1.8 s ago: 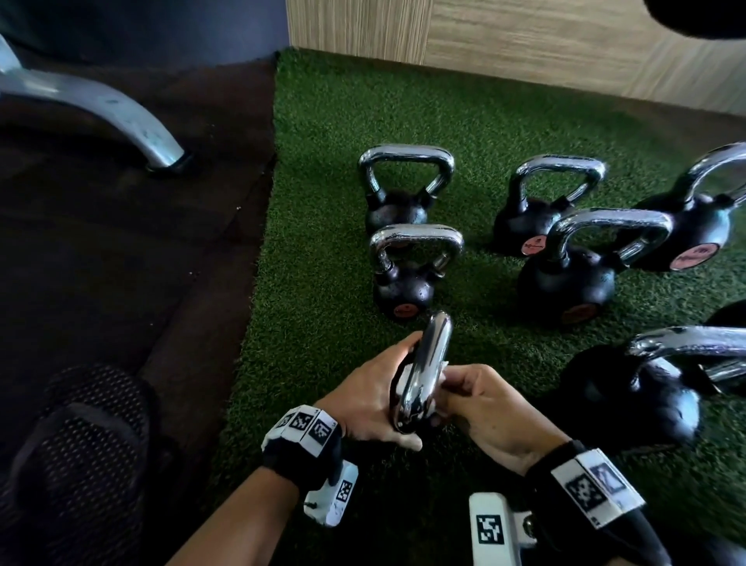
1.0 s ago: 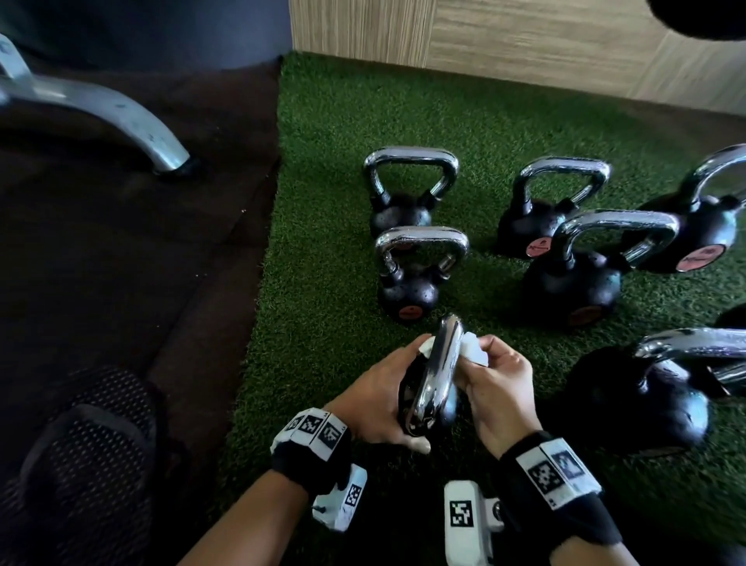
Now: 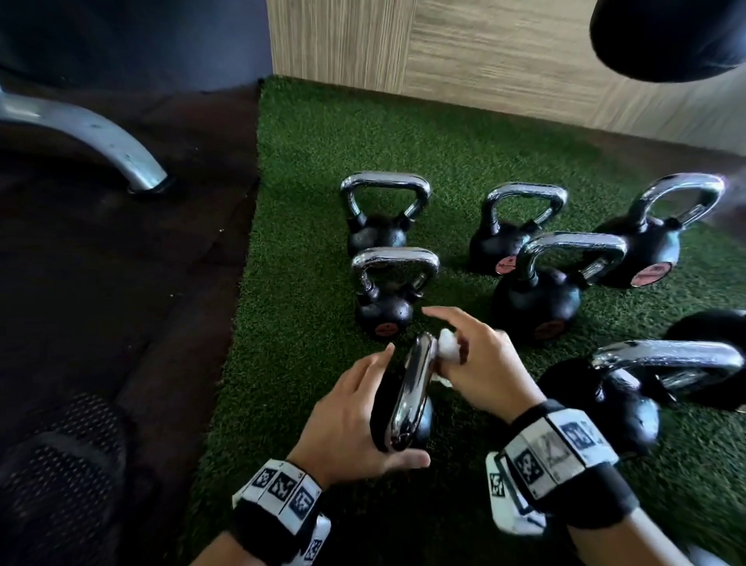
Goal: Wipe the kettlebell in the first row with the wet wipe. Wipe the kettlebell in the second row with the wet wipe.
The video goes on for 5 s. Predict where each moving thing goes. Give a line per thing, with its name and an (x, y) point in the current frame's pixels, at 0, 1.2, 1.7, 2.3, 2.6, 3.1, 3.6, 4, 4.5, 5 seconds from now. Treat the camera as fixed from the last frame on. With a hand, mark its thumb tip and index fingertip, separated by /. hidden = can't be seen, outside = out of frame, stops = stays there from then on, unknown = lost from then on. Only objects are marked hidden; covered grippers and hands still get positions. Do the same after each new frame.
white wet wipe: (446, 350) (528, 310) (477, 256) (419, 229) (413, 243) (419, 256) (438, 261) (444, 282) (433, 299) (415, 231)
small black kettlebell with chrome handle: (389, 294) (389, 294) (389, 294) (391, 287) (390, 287) (389, 288) (390, 285) (392, 284) (398, 277) (398, 277)
left hand: (427, 460)/(387, 342) (343, 371)/(359, 337) (361, 326)/(343, 290) (376, 319)/(368, 290) (398, 312)/(380, 293) (394, 315)/(377, 295) (396, 311)/(380, 292) (396, 312)/(383, 295) (341, 314)/(345, 312) (400, 204)/(404, 217)
right hand: (439, 362)/(422, 320) (515, 313)/(492, 297) (483, 258)/(468, 259) (411, 231)/(408, 237) (408, 244)/(397, 232) (418, 250)/(414, 252) (441, 259)/(430, 255) (442, 280)/(439, 269) (433, 300)/(433, 286) (413, 233)/(421, 214)

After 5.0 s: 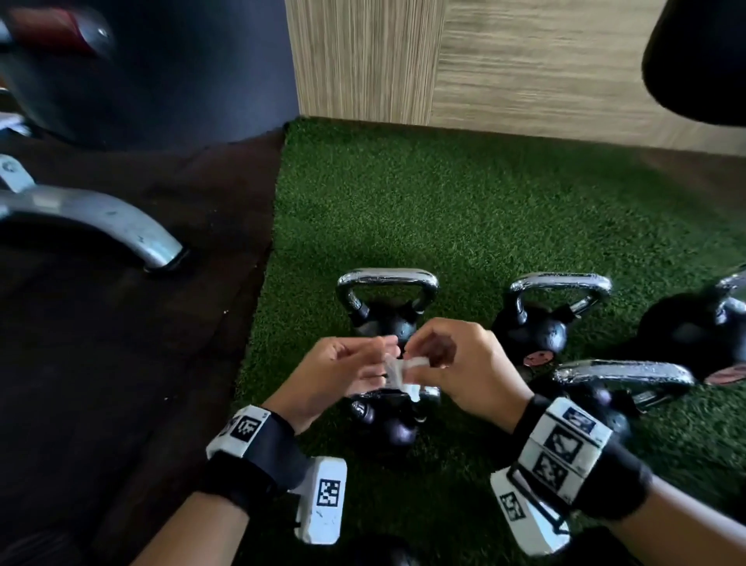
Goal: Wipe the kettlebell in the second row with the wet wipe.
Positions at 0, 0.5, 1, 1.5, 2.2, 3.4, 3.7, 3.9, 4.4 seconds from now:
white wet wipe: (404, 373) (388, 365) (369, 371) (343, 385) (347, 409) (383, 353) (385, 358) (384, 411) (385, 452)
small black kettlebell with chrome handle: (389, 417) (389, 417) (396, 414) (391, 414) (389, 412) (394, 400) stops
left hand: (385, 343)/(397, 344) (387, 363)/(391, 349) (365, 374)/(376, 376) (338, 391)/(339, 373) (354, 395)/(353, 405) (383, 360)/(383, 347) (385, 364)/(382, 354) (384, 414)/(385, 409) (390, 455)/(386, 444)
right hand: (401, 380)/(411, 356) (459, 384)/(445, 359) (402, 424)/(412, 411) (402, 423)/(415, 415) (434, 447)/(436, 434) (404, 418)/(393, 405) (391, 414)/(386, 406) stops

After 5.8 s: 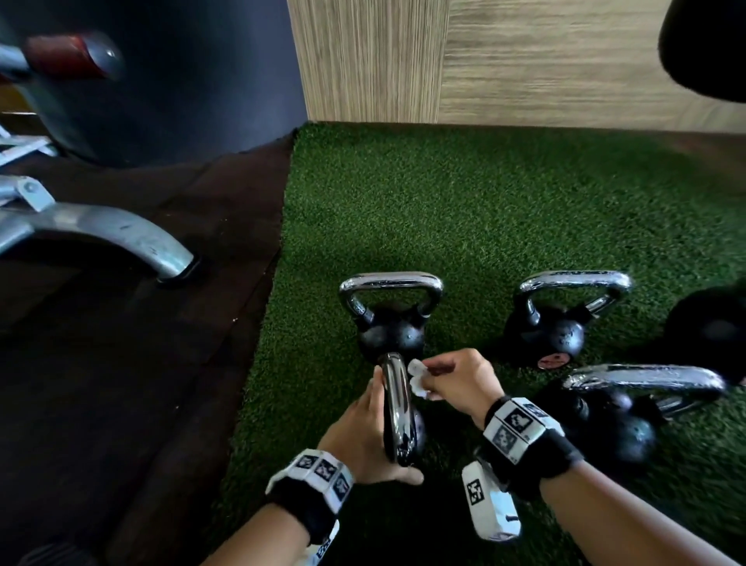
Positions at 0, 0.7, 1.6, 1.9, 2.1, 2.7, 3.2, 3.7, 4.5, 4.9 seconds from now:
white wet wipe: (418, 378) hidden (369, 353) (368, 395) (368, 412) (390, 435) (409, 436) (397, 412) (381, 378) (384, 372)
small black kettlebell with chrome handle: (401, 415) (399, 416) (387, 407) (382, 404) (381, 400) (385, 404) (398, 412) (399, 411) stops
left hand: (419, 478)/(383, 370) (406, 454)/(391, 369) (399, 447)/(390, 392) (396, 445)/(408, 407) (393, 445)/(398, 428) (394, 457)/(395, 409) (398, 465)/(398, 387) (399, 465)/(400, 388) (397, 463)/(387, 371) (400, 465)/(388, 373)
right hand: (416, 380)/(414, 376) (404, 390)/(396, 379) (386, 367)/(369, 352) (371, 410)/(366, 386) (368, 426)/(376, 409) (392, 435)/(394, 436) (405, 456)/(386, 451) (393, 430)/(382, 418) (397, 380)/(403, 380) (399, 378)/(410, 388)

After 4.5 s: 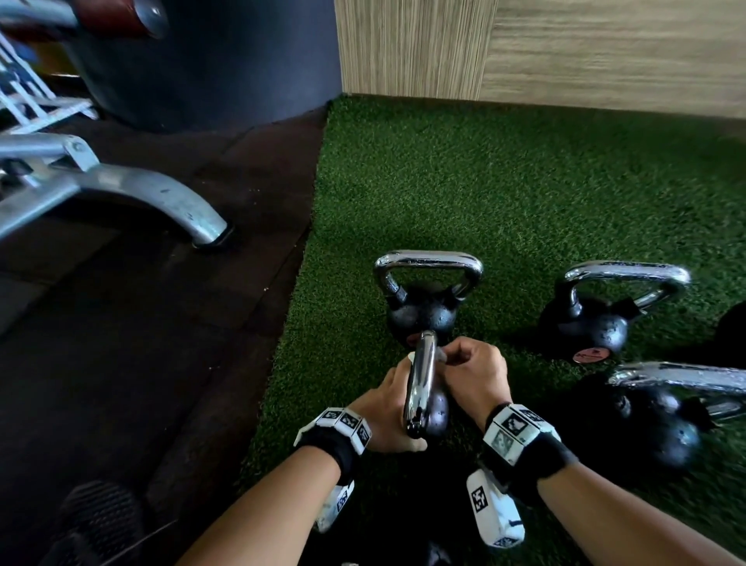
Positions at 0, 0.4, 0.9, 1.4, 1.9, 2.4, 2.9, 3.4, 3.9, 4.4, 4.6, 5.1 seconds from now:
white wet wipe: (413, 357) (415, 352) (453, 367) (461, 369) (494, 384) (514, 265) (466, 224) (430, 242) (446, 251) (480, 263) (484, 278) (472, 301)
black kettlebell with wide chrome handle: (425, 298) (425, 298) (425, 298) (425, 298) (425, 298) (425, 298) (420, 292) (415, 281) (413, 276) (419, 278) stops
left hand: (422, 442)/(418, 351) (426, 444)/(419, 353) (428, 459)/(412, 352) (408, 410)/(426, 362) (408, 381)/(431, 329) (370, 325)/(361, 309) (399, 325)/(386, 294) (422, 312)/(420, 279) (420, 310)/(419, 278) (421, 314)/(420, 283) (421, 314)/(419, 284) (412, 327)/(417, 293)
right hand: (429, 360)/(436, 361) (430, 359)/(441, 369) (446, 378)/(455, 357) (451, 370)/(460, 371) (477, 389)/(482, 386) (495, 269)/(504, 278) (457, 229)/(460, 219) (428, 242)/(422, 236) (455, 253)/(447, 254) (488, 273)/(476, 259) (483, 283)/(480, 272) (477, 301)/(473, 289)

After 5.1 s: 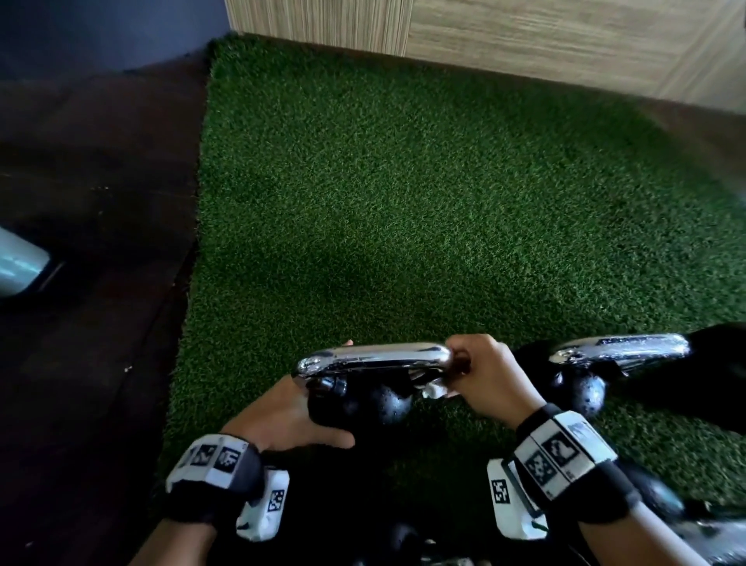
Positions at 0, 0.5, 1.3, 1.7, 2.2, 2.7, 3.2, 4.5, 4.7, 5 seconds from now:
white wet wipe: (436, 389) (428, 316) (367, 345) (346, 352) (297, 363) (304, 387) (357, 317) (377, 354) (377, 382) (375, 437)
black kettlebell with wide chrome handle: (367, 386) (378, 386) (378, 386) (380, 383) (378, 388) (373, 383) (377, 377) (378, 380) (379, 376) (377, 373)
left hand: (357, 439)/(359, 370) (329, 275)/(351, 262) (368, 353)/(377, 317) (354, 362)/(360, 334) (301, 392)/(291, 354) (312, 392)/(310, 379) (361, 326)/(359, 311) (373, 357)/(372, 343) (373, 387)/(375, 366) (375, 445)/(375, 417)
right hand: (442, 383)/(437, 375) (436, 322)/(431, 294) (455, 380)/(443, 333) (393, 401)/(404, 373) (397, 399)/(407, 379) (396, 400)/(409, 380) (399, 436)/(409, 441) (377, 401)/(377, 349) stops

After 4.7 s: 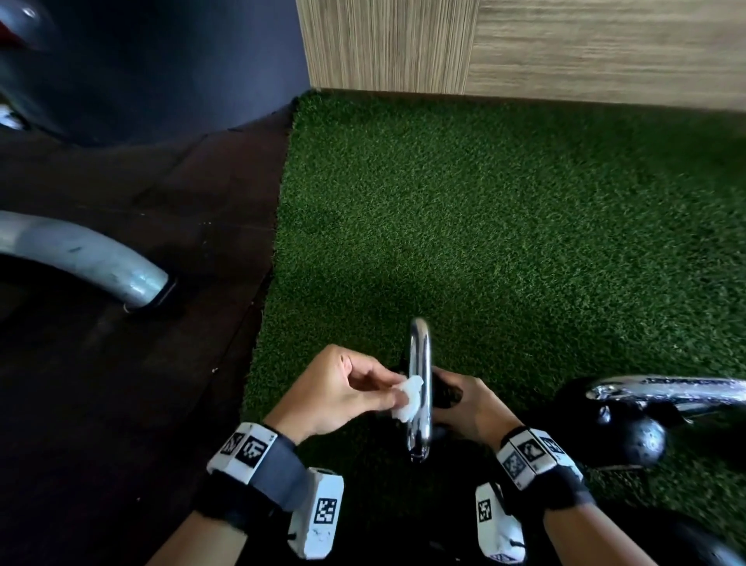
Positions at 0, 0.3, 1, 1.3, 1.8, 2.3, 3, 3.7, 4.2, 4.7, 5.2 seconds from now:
white wet wipe: (408, 398) (403, 447) (379, 384) (396, 365) (450, 358) (431, 347) (431, 318) (417, 380) (410, 418) (412, 434) (415, 427)
black kettlebell with wide chrome handle: (416, 396) (414, 392) (413, 398) (413, 398) (416, 399) (416, 392) (412, 385) (410, 377) (405, 371) (406, 391) (407, 391)
left hand: (403, 401)/(407, 383) (403, 454)/(404, 429) (376, 404)/(369, 378) (388, 371)/(396, 353) (415, 475)/(411, 351) (417, 448)/(436, 358) (412, 440)/(411, 358) (408, 432)/(433, 381) (407, 432)/(412, 395) (389, 441)/(400, 366) (404, 438)/(411, 359)
right hand: (411, 417)/(419, 369) (412, 417)/(422, 367) (435, 363)/(432, 345) (401, 388)/(402, 349) (448, 363)/(451, 352) (423, 354)/(426, 354) (441, 335)/(431, 311) (414, 392)/(416, 371) (405, 421)/(412, 407) (414, 432)/(403, 428) (406, 434)/(395, 422)

